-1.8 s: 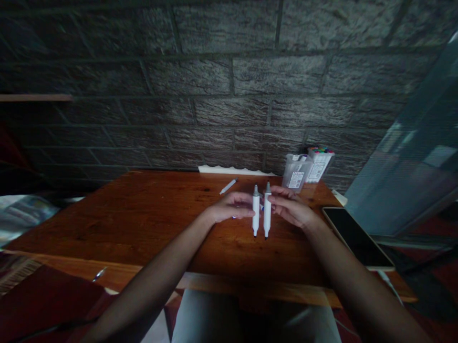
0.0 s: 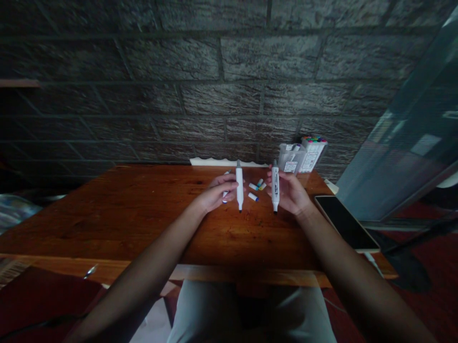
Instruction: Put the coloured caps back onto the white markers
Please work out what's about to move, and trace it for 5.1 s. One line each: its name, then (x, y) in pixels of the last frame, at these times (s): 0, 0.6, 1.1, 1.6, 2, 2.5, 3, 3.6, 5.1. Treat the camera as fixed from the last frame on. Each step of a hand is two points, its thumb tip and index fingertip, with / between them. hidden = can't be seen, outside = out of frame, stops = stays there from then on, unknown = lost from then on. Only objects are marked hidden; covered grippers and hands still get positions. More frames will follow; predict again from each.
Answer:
white marker with blue tip: (240, 186) (233, 179) (237, 184) (237, 186) (238, 185) (235, 186) (242, 191) (243, 194) (248, 197)
white marker with dark tip: (275, 187) (284, 177) (276, 184) (274, 185) (274, 184) (273, 186) (271, 186) (269, 190) (262, 180)
white cap with blue end: (225, 201) (225, 201) (225, 201) (225, 201) (225, 201) (225, 201) hidden hidden (234, 204)
left hand: (238, 187)/(243, 183) (233, 180)/(238, 174) (236, 184)/(240, 177) (239, 185)/(242, 179) (239, 186)/(241, 180) (238, 186)/(237, 183) (246, 191)/(244, 188) (247, 194)/(244, 190) (241, 200)/(247, 184)
right hand: (277, 174)/(272, 168) (286, 167)/(282, 162) (278, 171)/(274, 165) (278, 173)/(274, 164) (277, 172)/(273, 165) (277, 173)/(272, 165) (273, 173)/(269, 166) (274, 178)/(270, 169) (274, 172)/(277, 169)

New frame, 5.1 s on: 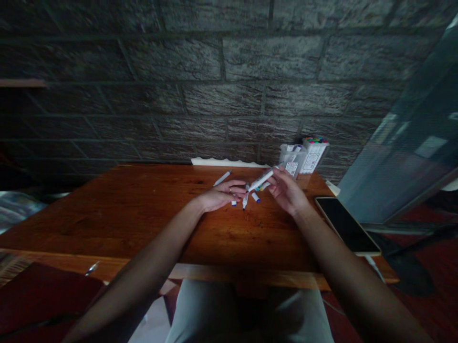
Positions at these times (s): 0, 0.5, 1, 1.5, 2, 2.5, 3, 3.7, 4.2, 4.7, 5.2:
white marker with dark tip: (262, 180) (270, 182) (276, 182) (274, 183) (264, 175) (253, 180) (252, 180) (252, 180) (255, 179) (272, 195) (274, 196)
white cap with blue end: (233, 203) (228, 190) (225, 189) (233, 188) (242, 188) (238, 187) (235, 186) (240, 189) (244, 189) (231, 182) (230, 182)
left hand: (240, 200)/(247, 184) (235, 180)/(234, 176) (230, 185)/(235, 178) (235, 188)/(240, 182) (245, 196)/(248, 193) (245, 193)/(247, 188) (244, 190)/(245, 185) (246, 194)/(248, 191) (247, 196)/(249, 193) (237, 185)/(235, 182) (235, 185)/(234, 181)
right hand: (274, 171)/(277, 169) (281, 171)/(279, 163) (283, 171)/(280, 161) (282, 172)/(279, 164) (276, 169)/(282, 170) (265, 176)/(270, 175) (264, 176)/(268, 174) (260, 181)/(262, 178) (254, 187)/(255, 186) (268, 187)/(272, 186) (251, 187)/(255, 190)

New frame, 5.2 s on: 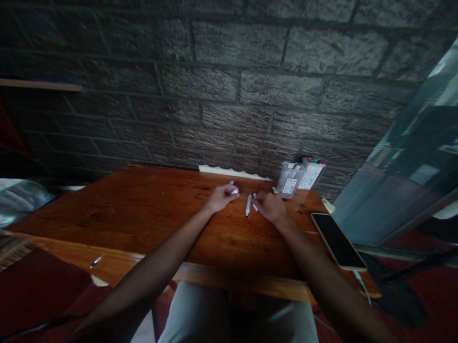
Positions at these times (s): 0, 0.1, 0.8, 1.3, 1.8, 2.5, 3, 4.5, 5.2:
white marker with blue tip: (248, 205) (248, 207) (271, 182) (259, 189) (247, 179) (250, 187) (248, 190) (241, 196) (239, 205)
white cap with blue end: (235, 191) (235, 191) (243, 194) (243, 196) (240, 191) (237, 194) (229, 193) (221, 190) (222, 201)
white cap with blue end: (255, 208) (255, 208) (255, 208) (255, 208) (256, 208) (267, 179) (259, 190) (254, 201) (248, 209)
left hand: (240, 195)/(238, 191) (239, 195)/(238, 191) (246, 200)/(244, 196) (245, 202)/(244, 197) (243, 194)/(240, 188) (240, 198)/(241, 192) (235, 195)/(237, 191) (218, 173)/(225, 174) (219, 177)/(233, 182)
right hand: (254, 198)/(257, 201) (246, 200)/(251, 199) (266, 184)/(266, 179) (254, 192)/(254, 189) (252, 205)/(254, 201) (269, 180)/(268, 178) (261, 187)/(258, 187) (246, 203)/(243, 199) (251, 189)/(239, 195)

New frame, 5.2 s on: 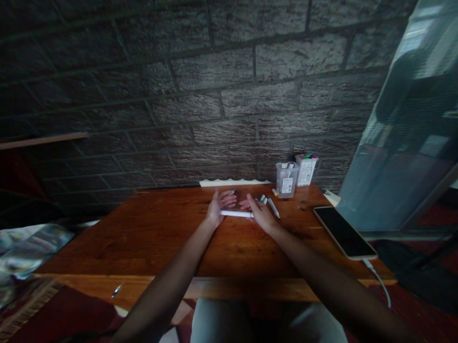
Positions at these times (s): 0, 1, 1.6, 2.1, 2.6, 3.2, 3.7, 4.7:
white marker with blue tip: (237, 213) (235, 213) (241, 205) (239, 202) (239, 202) (221, 200) (217, 201) (217, 203)
white cap with blue end: (250, 215) hidden (254, 199) (246, 193) (246, 192) (215, 191) stops
left hand: (218, 190)/(232, 192) (208, 188)/(222, 184) (217, 190)/(228, 189) (220, 190)/(236, 191) (233, 194)/(244, 193) (207, 187)/(220, 205) (205, 184)/(213, 202) (212, 181)/(215, 198)
right hand: (248, 196)/(239, 203) (240, 206)/(242, 213) (246, 199)/(246, 199) (244, 202)/(244, 199) (247, 197)/(246, 195) (257, 189)/(256, 194) (257, 188)/(254, 193) (257, 190)/(256, 199)

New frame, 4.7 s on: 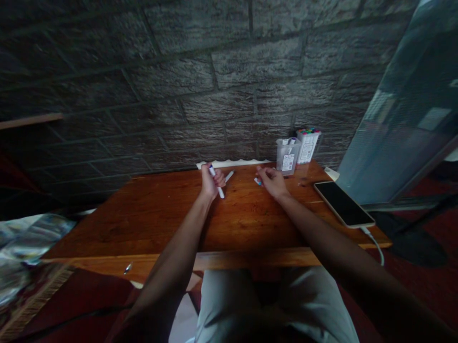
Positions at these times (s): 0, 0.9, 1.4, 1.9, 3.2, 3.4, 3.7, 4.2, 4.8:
white marker with blue tip: (216, 182) (238, 177) (250, 167) (297, 135) hidden hidden hidden hidden hidden
white marker with pale tip: (228, 177) (228, 177) (228, 177) (228, 177) (228, 177) (227, 176) (227, 178) (232, 175) (223, 167)
white cap with blue end: (221, 194) (231, 184) (236, 172) hidden hidden hidden hidden hidden hidden
white cap with blue end: (211, 170) (245, 170) (264, 161) hidden hidden hidden hidden hidden hidden
left hand: (209, 160)/(214, 177) (242, 185)/(241, 181) (238, 184)/(238, 176) (234, 181)/(235, 178) (224, 179)/(222, 174) (226, 182)/(226, 180) (225, 185)/(225, 181) (228, 181)/(228, 180) (221, 171)/(223, 168)
right hand: (258, 166)/(257, 176) (259, 166)/(256, 167) (271, 154)/(268, 156) (300, 117)/(303, 122) (268, 166)/(266, 168) (263, 176)/(265, 176) (265, 178)/(267, 177) (270, 181)/(271, 181) (263, 185)/(261, 180)

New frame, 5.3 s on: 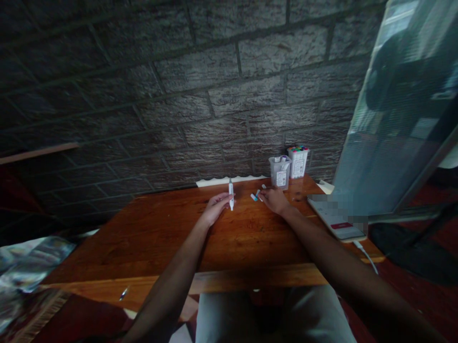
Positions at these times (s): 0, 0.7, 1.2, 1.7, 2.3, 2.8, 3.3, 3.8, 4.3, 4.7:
white marker with pale tip: (231, 194) (241, 210) (238, 202) (209, 199) (213, 196) (223, 191) (228, 192) (226, 191) (232, 193) (234, 193)
white cap with yellow end: (260, 196) (253, 190) (237, 186) (201, 189) (202, 188) (208, 188) (215, 190) (211, 189) (218, 191) (220, 191)
white cap with yellow end: (263, 187) (263, 187) (263, 187) (263, 187) (264, 190) (247, 194) stops
left hand: (233, 198)/(235, 195) (242, 214)/(245, 212) (239, 209)/(242, 197) (193, 185)/(207, 197) (206, 185)/(211, 189) (219, 188)/(220, 186) (225, 191)/(225, 189) (223, 190)/(223, 189) (230, 194)/(227, 190) (228, 193)/(229, 186)
right hand: (258, 194)/(259, 198) (256, 188)/(254, 189) (255, 188)/(252, 191) (268, 189)/(262, 185) (267, 191)/(267, 191) (252, 197)/(249, 194) stops

